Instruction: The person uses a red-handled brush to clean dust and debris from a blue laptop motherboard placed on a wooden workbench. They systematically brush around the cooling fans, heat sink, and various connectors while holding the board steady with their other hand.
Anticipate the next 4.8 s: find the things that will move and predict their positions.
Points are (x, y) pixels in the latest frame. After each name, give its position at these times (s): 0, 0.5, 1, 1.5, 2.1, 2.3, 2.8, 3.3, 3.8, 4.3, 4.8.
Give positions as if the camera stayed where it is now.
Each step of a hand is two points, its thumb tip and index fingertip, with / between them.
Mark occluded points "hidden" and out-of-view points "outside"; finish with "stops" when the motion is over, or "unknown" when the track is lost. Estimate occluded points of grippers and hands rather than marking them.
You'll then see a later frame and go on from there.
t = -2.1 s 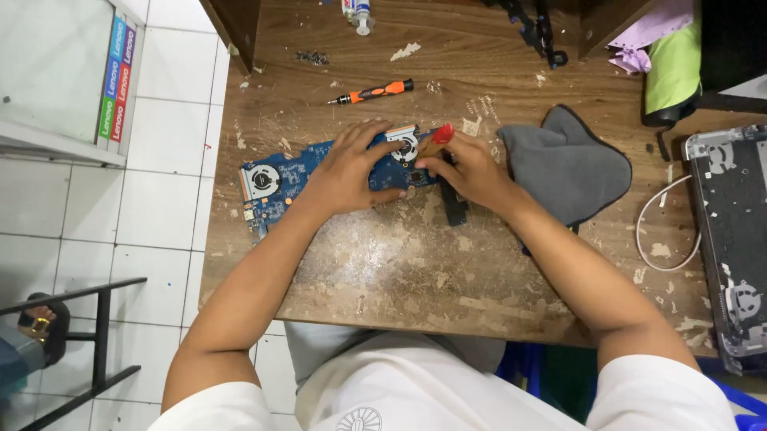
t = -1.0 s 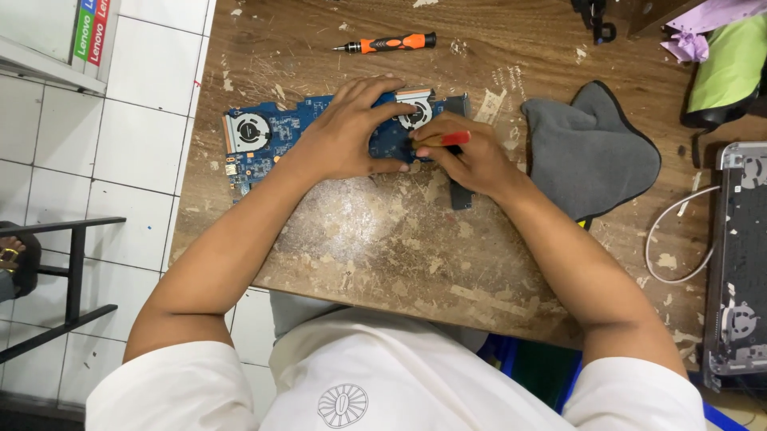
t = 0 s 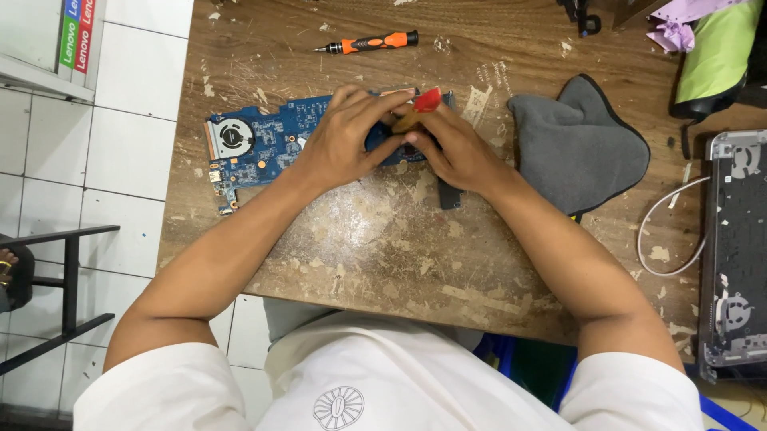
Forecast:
wooden brush with red-tipped handle: (410, 119) (368, 118) (376, 133) (376, 127) (378, 118) (372, 112) (381, 121) (371, 111) (372, 116) (370, 112) (379, 119)
left hand: (402, 141)/(411, 98) (399, 134)/(391, 130) (405, 167)/(399, 157) (406, 166)/(401, 151) (404, 163)/(401, 133) (404, 148)/(392, 125) (406, 169)/(400, 142) (404, 146)/(392, 125) (406, 147)/(394, 128) (404, 144)/(393, 125) (407, 164)/(403, 145)
right hand: (406, 134)/(394, 115) (417, 116)/(409, 94) stops

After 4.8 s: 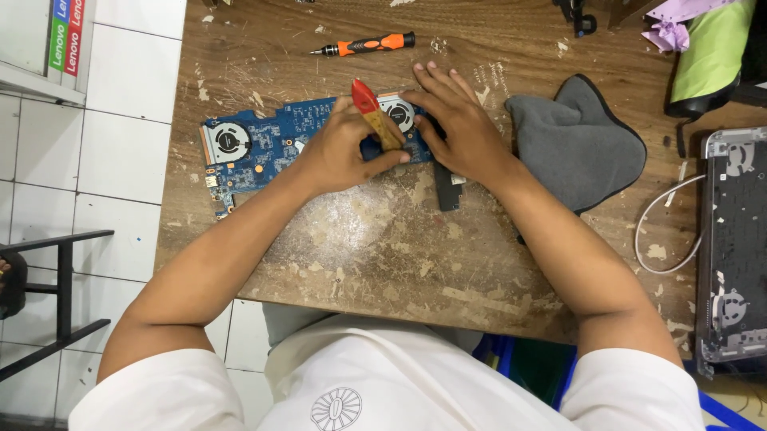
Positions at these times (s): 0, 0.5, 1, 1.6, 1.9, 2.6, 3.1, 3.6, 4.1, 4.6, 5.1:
wooden brush with red-tipped handle: (378, 121) (375, 123) (402, 131) (423, 151) (402, 135) (414, 147) (410, 137) (415, 146) (428, 156) (436, 163) (432, 165)
left hand: (406, 166)/(401, 147) (407, 167)/(395, 161) (423, 149)/(406, 139) (430, 171)/(416, 162) (415, 147)/(413, 146) (426, 169)/(424, 149) (423, 150)/(424, 127) (423, 151)/(425, 136) (434, 173)/(432, 157) (435, 188)/(423, 182) (433, 194)/(425, 180)

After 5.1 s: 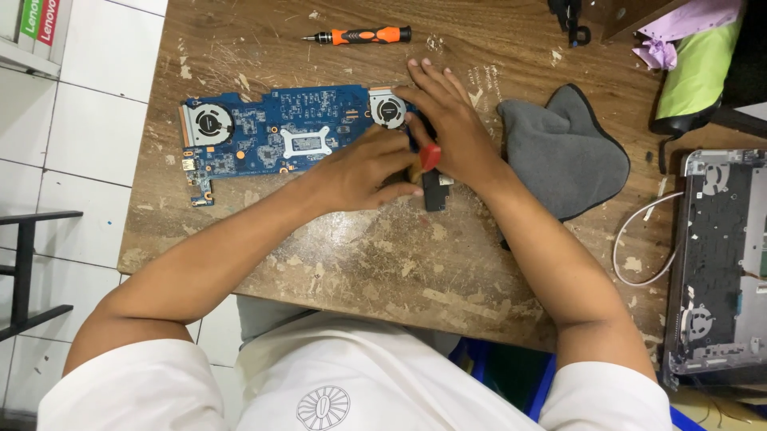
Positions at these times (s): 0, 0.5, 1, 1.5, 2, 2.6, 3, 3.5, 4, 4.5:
wooden brush with red-tipped handle: (419, 166) (420, 160) (418, 164) (407, 153) (405, 139) (398, 121) (400, 124) (388, 116) (385, 130) (394, 130)
left hand: (418, 196)/(411, 181) (420, 189)/(409, 177) (419, 191)/(409, 174) (425, 170)/(429, 136) (420, 161)/(423, 128) (407, 138)/(396, 115) (415, 148)/(391, 137) (410, 140)/(382, 139) (413, 130)/(390, 125) (413, 157)/(391, 147)

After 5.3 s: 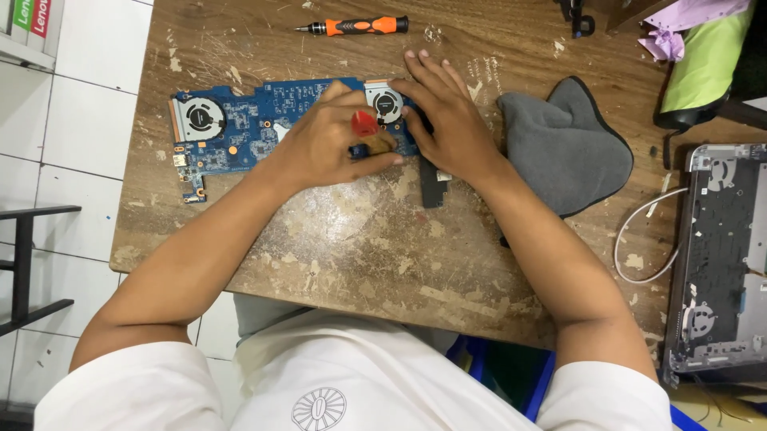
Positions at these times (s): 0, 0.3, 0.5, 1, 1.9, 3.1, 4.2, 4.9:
wooden brush with red-tipped handle: (374, 138) (389, 139) (375, 128) (376, 150) (378, 135) (396, 129) (382, 126) (360, 97)
left hand: (402, 162)/(375, 149) (410, 165)/(369, 161) (390, 156)/(348, 155) (397, 185)/(381, 170) (405, 172)/(397, 163) (409, 164)/(379, 155) (411, 154)/(400, 136) (392, 121)/(374, 117)

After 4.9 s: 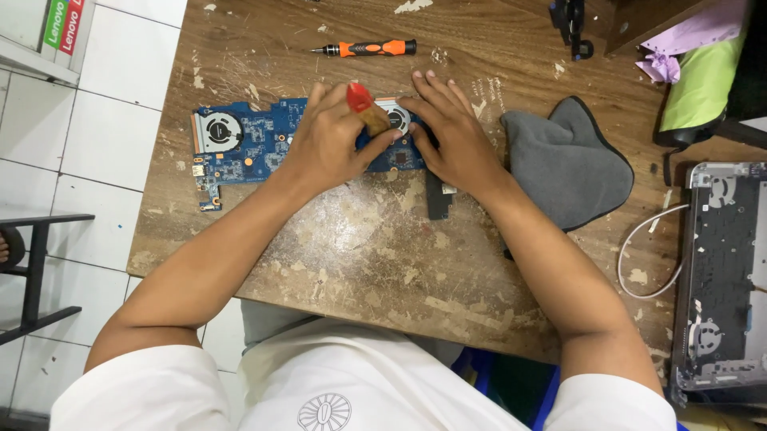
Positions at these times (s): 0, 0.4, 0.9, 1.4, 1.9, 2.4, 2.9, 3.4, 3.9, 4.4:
wooden brush with red-tipped handle: (370, 114) (402, 151) (411, 169) (422, 174) (422, 180) (422, 173) (391, 127) (380, 123) (378, 141) (387, 136)
left hand: (400, 137)/(382, 133) (422, 180)/(416, 162) (422, 200)/(410, 183) (428, 209)/(408, 191) (430, 208)/(407, 191) (429, 196)/(407, 180) (411, 159)/(381, 159) (408, 158)/(383, 156) (414, 161)/(402, 140) (414, 164)/(401, 152)

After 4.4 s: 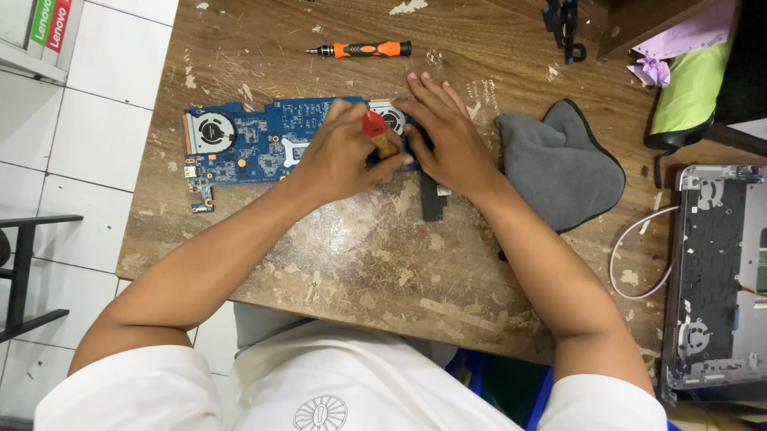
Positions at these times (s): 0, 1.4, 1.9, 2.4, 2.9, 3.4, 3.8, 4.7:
wooden brush with red-tipped handle: (382, 138) (383, 146) (383, 168) (386, 147) (396, 176) (391, 162) (398, 169) (394, 158)
left hand: (409, 166)/(396, 153) (411, 170)/(402, 143) (414, 176)/(414, 155) (406, 159)/(404, 141) (410, 193)/(415, 182) (406, 177)/(417, 162) (409, 181)/(423, 165) (403, 161)/(419, 142)

